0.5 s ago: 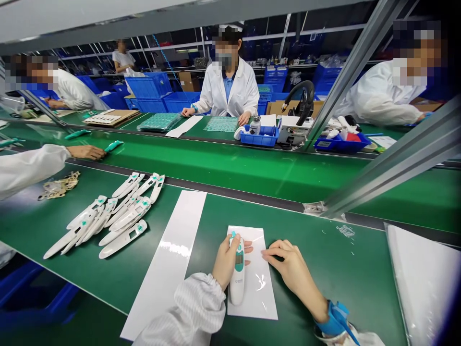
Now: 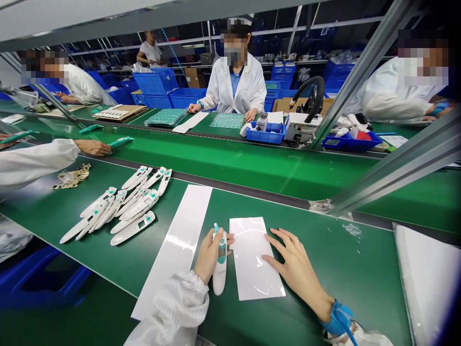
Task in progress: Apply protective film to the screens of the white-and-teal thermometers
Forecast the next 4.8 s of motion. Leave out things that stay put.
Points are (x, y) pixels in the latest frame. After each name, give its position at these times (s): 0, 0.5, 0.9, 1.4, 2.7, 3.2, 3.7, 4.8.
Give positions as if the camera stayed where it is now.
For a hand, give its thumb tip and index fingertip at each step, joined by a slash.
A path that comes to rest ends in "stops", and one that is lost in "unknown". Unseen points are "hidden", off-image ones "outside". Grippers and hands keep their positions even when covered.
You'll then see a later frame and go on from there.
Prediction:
white-and-teal thermometer: (220, 260) (228, 254) (227, 254) (227, 253) (240, 243) (244, 243) stops
small white film backing sheet: (254, 258) (252, 247) (252, 242) stops
clear protective screen film: hidden hidden hidden hidden (251, 244) (245, 232) stops
left hand: (224, 225)/(226, 234) (232, 221)/(233, 230) (232, 220)/(233, 230) (233, 222)/(235, 229) (233, 209)/(242, 217) (242, 245)/(248, 218) (244, 245)/(246, 209) (250, 234)/(246, 206)
right hand: (266, 255)/(266, 237) (259, 246)/(255, 243) (253, 242)/(248, 247) (252, 243)/(252, 249) (254, 241)/(258, 246) (248, 228)/(252, 232) (252, 227)/(254, 231) (252, 227)/(252, 233)

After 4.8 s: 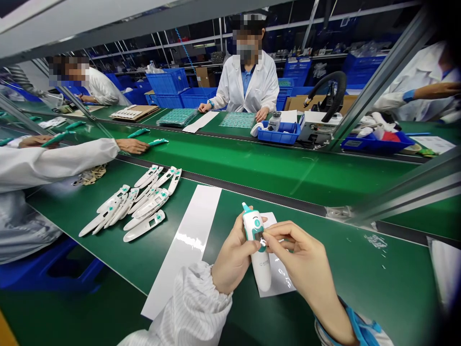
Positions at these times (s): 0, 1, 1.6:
white-and-teal thermometer: (257, 248) (264, 258) (270, 257)
clear protective screen film: (260, 239) (263, 246) (269, 245)
left hand: (263, 243)/(259, 212) (268, 262)/(263, 208) (268, 266)/(265, 203)
right hand: (266, 235)/(266, 241) (269, 247)/(276, 216) (277, 229)/(265, 207)

